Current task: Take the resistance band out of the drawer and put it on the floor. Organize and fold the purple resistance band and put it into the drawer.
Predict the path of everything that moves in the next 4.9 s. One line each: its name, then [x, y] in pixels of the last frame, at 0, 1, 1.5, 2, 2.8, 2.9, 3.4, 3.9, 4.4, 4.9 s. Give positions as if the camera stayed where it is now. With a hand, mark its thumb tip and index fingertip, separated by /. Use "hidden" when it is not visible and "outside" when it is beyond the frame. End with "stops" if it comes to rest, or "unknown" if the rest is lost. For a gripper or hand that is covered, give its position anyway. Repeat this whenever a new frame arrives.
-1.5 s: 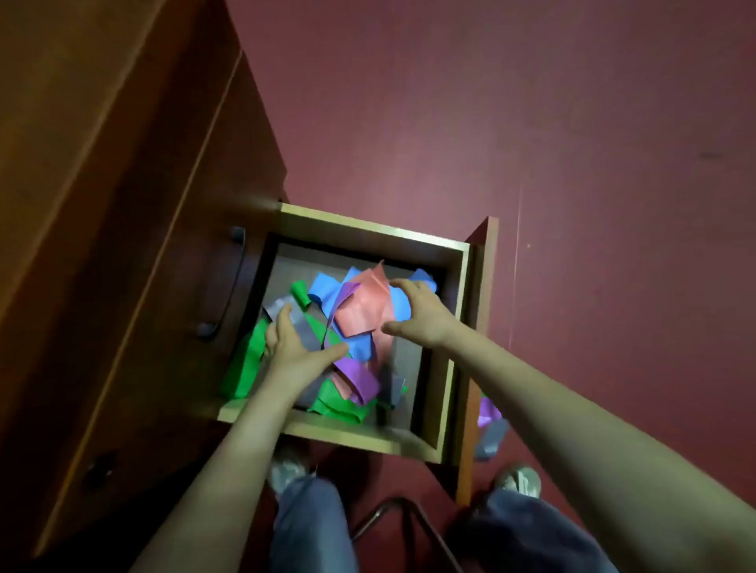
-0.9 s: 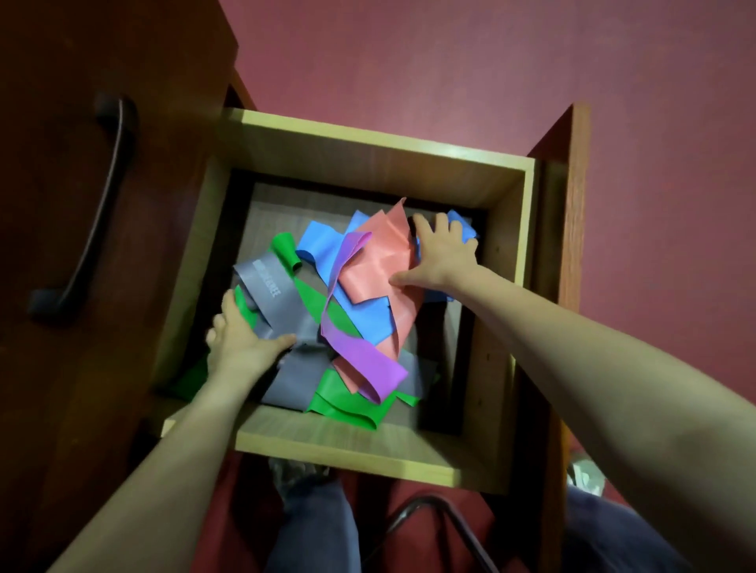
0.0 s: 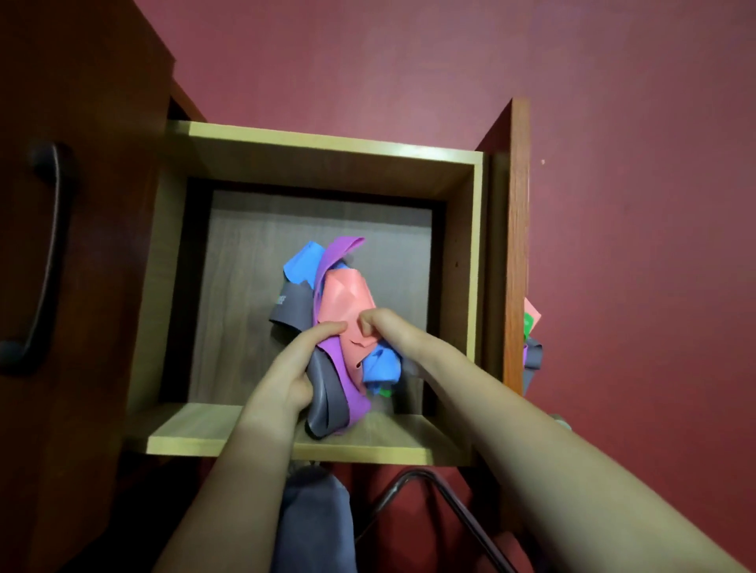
bundle of colorful resistance bands: [337, 337] [623, 245] [748, 337] [669, 359] [531, 336] stops
purple resistance band: [334, 348] [670, 261] outside [680, 370] [535, 336] [535, 336] [535, 336] [527, 330] [500, 360] [466, 368]
purple resistance band: hidden hidden [487, 339] [487, 339] [487, 339] [487, 339] [487, 339] [487, 339] [487, 339] [417, 327]
left hand: [357, 329]/[364, 327] [680, 205]/[704, 191] outside [707, 356]/[699, 346] [527, 341]/[517, 326] [526, 336]/[527, 329] [508, 330]/[522, 334] [488, 329]/[493, 324] [481, 328]/[489, 333] [440, 346]/[447, 342]
right hand: [365, 337]/[366, 336] outside outside [743, 373]/[724, 356] [627, 348]/[624, 339] [618, 344]/[615, 335] [529, 312]/[526, 306] [515, 302]/[517, 304] [505, 344]/[500, 346] [422, 329]/[417, 322]

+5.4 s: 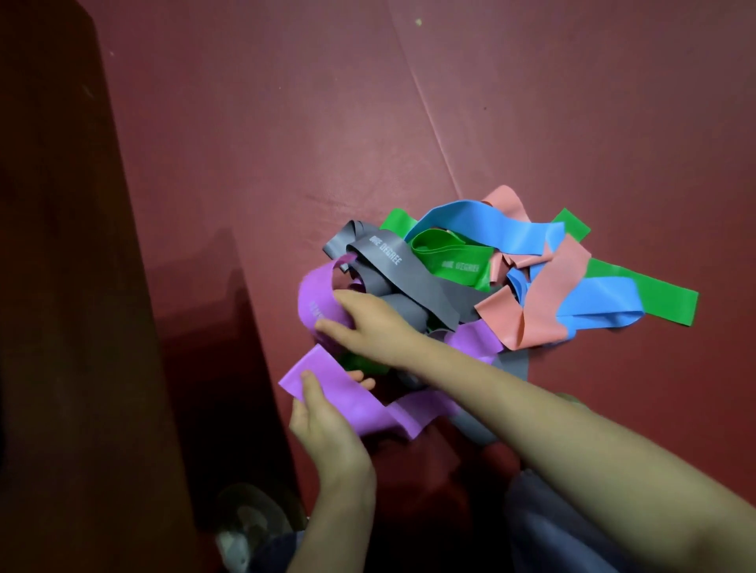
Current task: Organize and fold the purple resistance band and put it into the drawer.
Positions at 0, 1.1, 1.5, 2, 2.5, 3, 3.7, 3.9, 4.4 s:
purple resistance band: [352, 402] [354, 380] [358, 390] [351, 386] [356, 381] [370, 376] stops
purple resistance band: [319, 301] [347, 368] [354, 386] [349, 386] [355, 384] [371, 377] stops
purple resistance band: [475, 340] [475, 340] [475, 340] [475, 340] [475, 340] [462, 350] [478, 356] [491, 352] [512, 343]
left hand: [295, 368]/[316, 372] [328, 345]/[361, 340] [309, 344]/[352, 330] [316, 338]/[340, 327] [306, 329]/[337, 326] [341, 330]/[370, 330] [341, 330]/[368, 326] [342, 330]/[372, 329] [342, 331]/[366, 323]
right hand: [318, 320]/[338, 319] [369, 385]/[352, 340] [376, 396]/[362, 350] [374, 412]/[373, 372] [413, 435]/[391, 380] [477, 379]/[465, 353] [479, 343]/[455, 339] [466, 331]/[463, 343] [496, 302]/[476, 289]

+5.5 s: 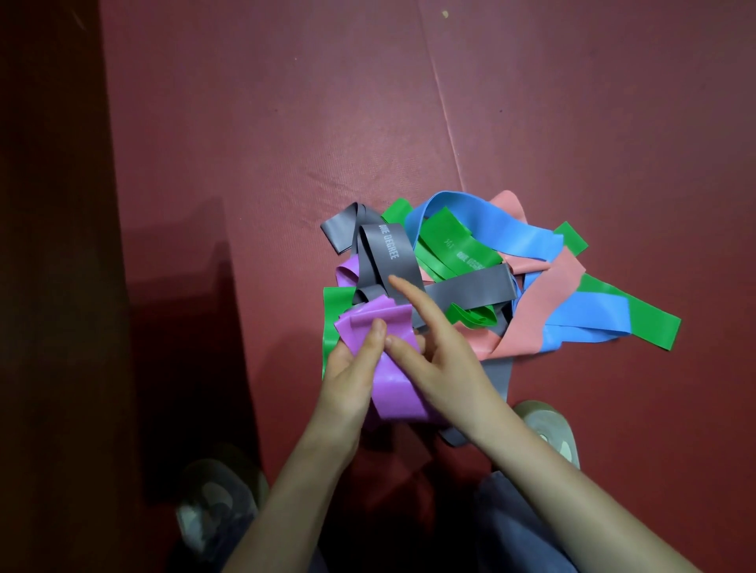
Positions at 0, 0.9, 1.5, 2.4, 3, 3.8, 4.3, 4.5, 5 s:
purple resistance band: [384, 354] [355, 333] [363, 352] [352, 345] [361, 346] [381, 299] [485, 155] [493, 115] outside
purple resistance band: [396, 366] [358, 330] [367, 347] hidden hidden hidden hidden hidden hidden
purple resistance band: [347, 272] [373, 239] [390, 219] [356, 339] [361, 346] [381, 299] [485, 154] [493, 115] outside
left hand: [402, 321]/[403, 308] [323, 296]/[363, 284] [333, 301]/[371, 309] [314, 300]/[361, 299] [350, 299]/[384, 302] [344, 254]/[387, 250] outside/[589, 5] outside unknown
right hand: [381, 337]/[377, 276] [350, 268]/[348, 270] [399, 212]/[411, 227] [335, 320]/[359, 296] [344, 309]/[359, 281] [419, 331]/[370, 314] [444, 314]/[450, 314] [448, 261]/[460, 248] [481, 346]/[449, 277]

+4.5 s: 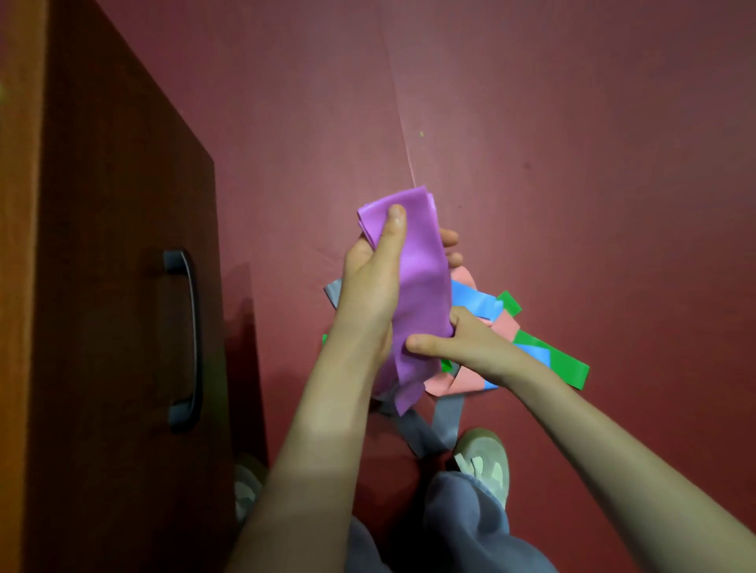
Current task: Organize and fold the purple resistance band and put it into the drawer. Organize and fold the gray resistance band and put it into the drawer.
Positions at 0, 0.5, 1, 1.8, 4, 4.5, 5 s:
purple resistance band: [416, 289] [446, 262] [450, 244] [169, 231] [87, 453] [10, 480] [10, 480]
purple resistance band: [416, 289] [446, 262] [450, 244] [169, 231] [87, 453] [10, 480] [10, 480]
left hand: [401, 205]/[445, 233] [483, 153]/[534, 213] outside/[558, 25] unknown
right hand: [401, 344]/[406, 339] [412, 392]/[397, 358] [477, 423]/[465, 387] unknown

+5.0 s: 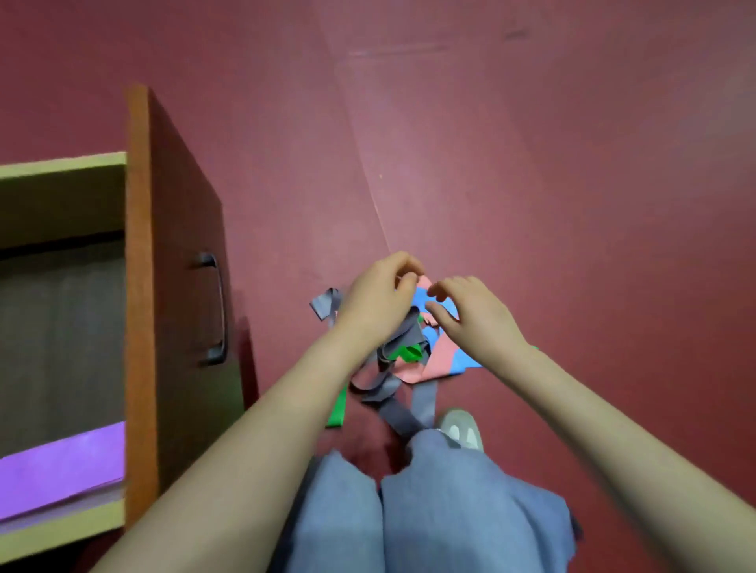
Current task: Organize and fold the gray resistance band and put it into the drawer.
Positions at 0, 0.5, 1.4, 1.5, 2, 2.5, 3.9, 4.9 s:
gray resistance band: hidden [399, 319] [392, 321] [399, 316] [370, 359] [373, 357] [361, 325] [358, 302]
gray resistance band: hidden hidden hidden hidden [369, 321] [367, 322] [368, 315] [358, 299]
left hand: [407, 275]/[421, 278] [362, 307]/[375, 304] [408, 329]/[395, 321] [415, 325]/[402, 322] [379, 351]/[390, 359] [379, 343]/[393, 346] [353, 303]/[376, 308] [355, 294]/[370, 293]
right hand: [429, 296]/[431, 290] [410, 328]/[412, 323] [394, 324]/[396, 321] [399, 315]/[405, 308] [398, 307]/[393, 303] [377, 327]/[376, 320] [372, 299]/[376, 293] [369, 299]/[375, 291]

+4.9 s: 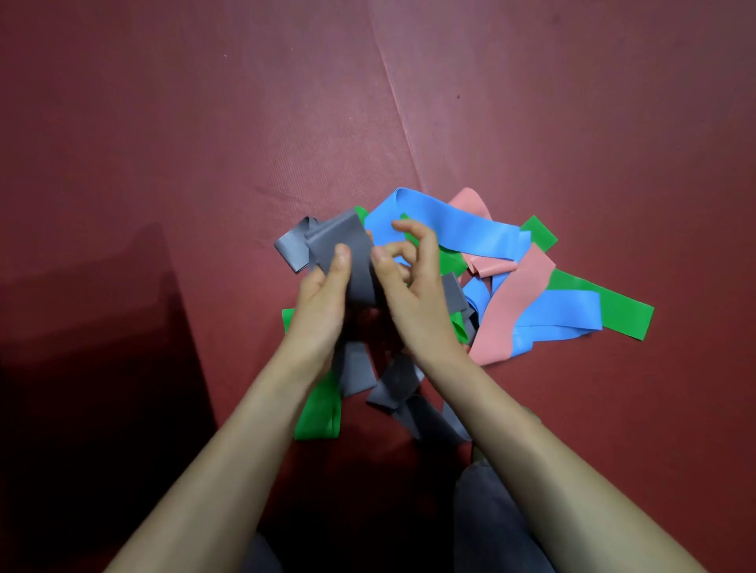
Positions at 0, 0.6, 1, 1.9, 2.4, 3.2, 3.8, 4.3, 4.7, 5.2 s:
gray resistance band: [348, 260] [329, 292] [323, 258] [343, 292] [360, 295] [356, 264] [378, 254] [364, 309] [359, 331] [326, 330]
gray resistance band: [348, 258] [329, 292] [323, 258] [343, 292] hidden hidden hidden hidden hidden hidden
gray resistance band: [411, 404] [411, 404] [407, 408] [382, 348] [369, 301] [352, 264] [377, 251] [362, 308] [353, 332] [307, 333]
left hand: [343, 242]/[374, 236] [288, 191]/[335, 194] [303, 211]/[344, 222] [341, 266]/[366, 279] [341, 254]/[380, 262] [339, 221]/[379, 224] [372, 209]/[416, 219] [349, 218]/[394, 232] [353, 283]/[382, 288] [307, 288]/[338, 293]
right hand: [372, 253]/[383, 237] [354, 338]/[343, 335] [398, 372]/[389, 374] [385, 330]/[375, 327] [371, 265]/[388, 246] [370, 308]/[388, 274] [384, 306]/[380, 284] [370, 349]/[362, 333] [404, 360]/[389, 331] [316, 286]/[313, 283]

